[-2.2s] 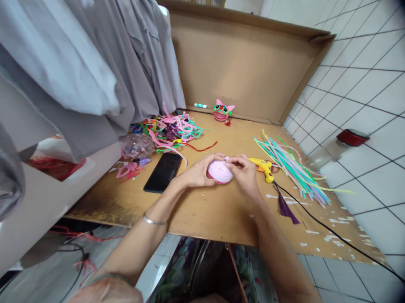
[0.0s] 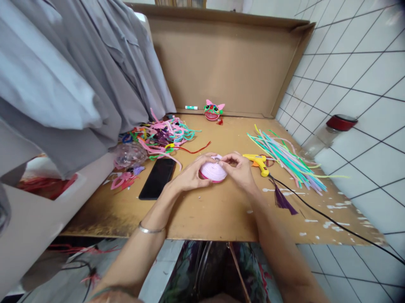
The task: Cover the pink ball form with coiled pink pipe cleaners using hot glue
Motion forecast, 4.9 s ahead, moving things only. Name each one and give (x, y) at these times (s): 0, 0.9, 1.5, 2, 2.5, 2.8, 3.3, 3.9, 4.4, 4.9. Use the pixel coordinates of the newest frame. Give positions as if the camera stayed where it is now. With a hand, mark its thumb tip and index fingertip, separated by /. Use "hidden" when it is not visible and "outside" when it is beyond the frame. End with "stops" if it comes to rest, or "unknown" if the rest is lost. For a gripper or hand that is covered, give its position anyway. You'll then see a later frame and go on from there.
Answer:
right hand: (220, 163)/(221, 163) (221, 164)/(219, 165) (221, 163)/(220, 166) (221, 162)/(221, 164) (229, 153)/(228, 157) (223, 154)/(221, 150) (225, 154)/(220, 155) (219, 162)/(220, 154) stops

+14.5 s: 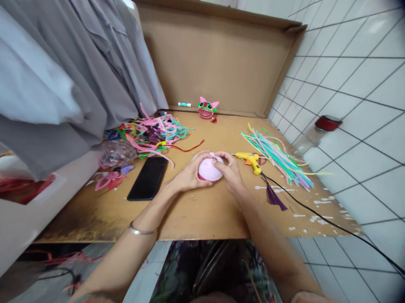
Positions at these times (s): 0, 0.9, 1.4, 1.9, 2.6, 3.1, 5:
pink pipe cleaner: hidden hidden hidden hidden (253, 129) (299, 122) (279, 149)
right hand: (214, 162)/(215, 156) (233, 150)/(230, 146) (265, 152)/(262, 152) unknown

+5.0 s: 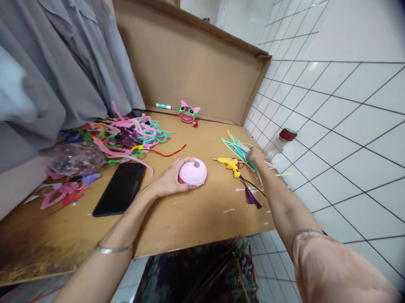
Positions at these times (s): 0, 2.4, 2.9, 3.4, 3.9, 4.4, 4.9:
pale pink pipe cleaner: hidden (269, 113) (289, 92) (239, 217) (239, 194) (231, 187) (232, 192)
right hand: (249, 154)/(248, 150) (266, 111)/(267, 109) (309, 82)/(302, 80) (249, 166)/(244, 158) (213, 163)/(206, 159) (210, 165)/(204, 159) (207, 167)/(205, 160)

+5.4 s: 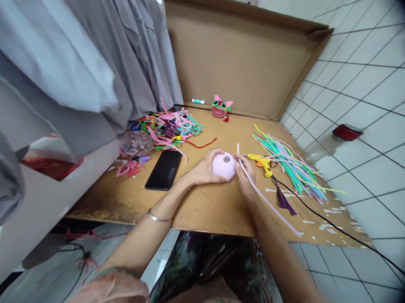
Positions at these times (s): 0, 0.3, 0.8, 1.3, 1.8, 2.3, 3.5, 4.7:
pale pink pipe cleaner: (260, 194) (258, 196) (261, 194) (263, 202) (251, 210) (254, 209) (252, 210) (236, 211)
right hand: (237, 163)/(233, 156) (238, 164)/(233, 155) (243, 163)/(236, 152) (240, 165)/(236, 162) (232, 172)/(225, 169) (232, 172)/(225, 168) (231, 172)/(224, 171) (229, 174)/(222, 171)

